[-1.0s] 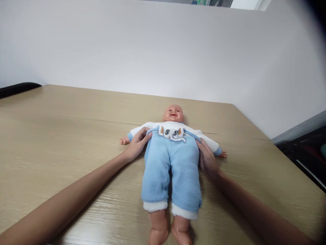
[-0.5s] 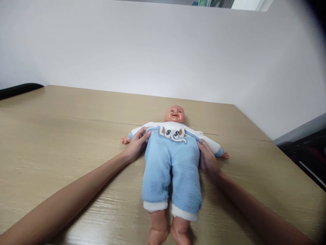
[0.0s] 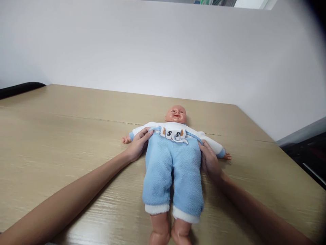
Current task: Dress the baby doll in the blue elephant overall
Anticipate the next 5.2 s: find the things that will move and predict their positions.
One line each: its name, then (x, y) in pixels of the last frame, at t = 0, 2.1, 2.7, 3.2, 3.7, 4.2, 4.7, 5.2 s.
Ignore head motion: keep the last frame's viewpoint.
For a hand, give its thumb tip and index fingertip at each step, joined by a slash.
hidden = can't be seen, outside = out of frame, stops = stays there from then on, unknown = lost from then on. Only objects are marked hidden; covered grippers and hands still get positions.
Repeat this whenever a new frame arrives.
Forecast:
left hand: (154, 131)/(155, 133) (147, 127)/(145, 131) (150, 124)/(147, 128) (157, 125)/(154, 126) unknown
right hand: (196, 142)/(198, 148) (154, 127)/(159, 131) (159, 129)/(164, 129) (161, 128)/(167, 128) (164, 125)/(169, 125) (180, 127)/(183, 132) (214, 158)/(214, 146) (210, 136)/(214, 128)

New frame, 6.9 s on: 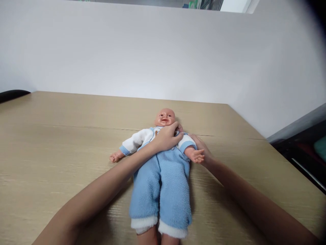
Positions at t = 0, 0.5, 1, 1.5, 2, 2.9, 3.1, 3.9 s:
left hand: (182, 134)/(181, 134) (179, 130)/(179, 124) (177, 132)/(180, 129) (177, 131)/(178, 127) (180, 131)/(178, 130) (188, 145)/(185, 144) (186, 142)/(186, 141) (191, 153)/(197, 139)

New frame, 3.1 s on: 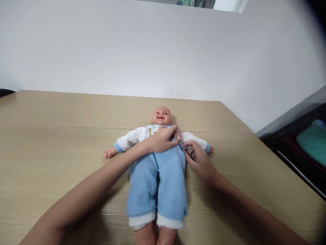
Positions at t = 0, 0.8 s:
left hand: (179, 139)/(179, 138) (185, 149)/(191, 136)
right hand: (183, 151)/(183, 149) (198, 153)/(203, 143)

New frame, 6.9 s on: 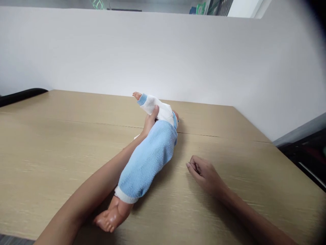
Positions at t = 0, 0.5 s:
baby doll: (158, 138) (165, 146)
blue elephant overall: (149, 156) (160, 164)
left hand: (160, 104)/(165, 109) (173, 108)/(173, 109)
right hand: (189, 164)/(197, 171) (193, 167)/(195, 165)

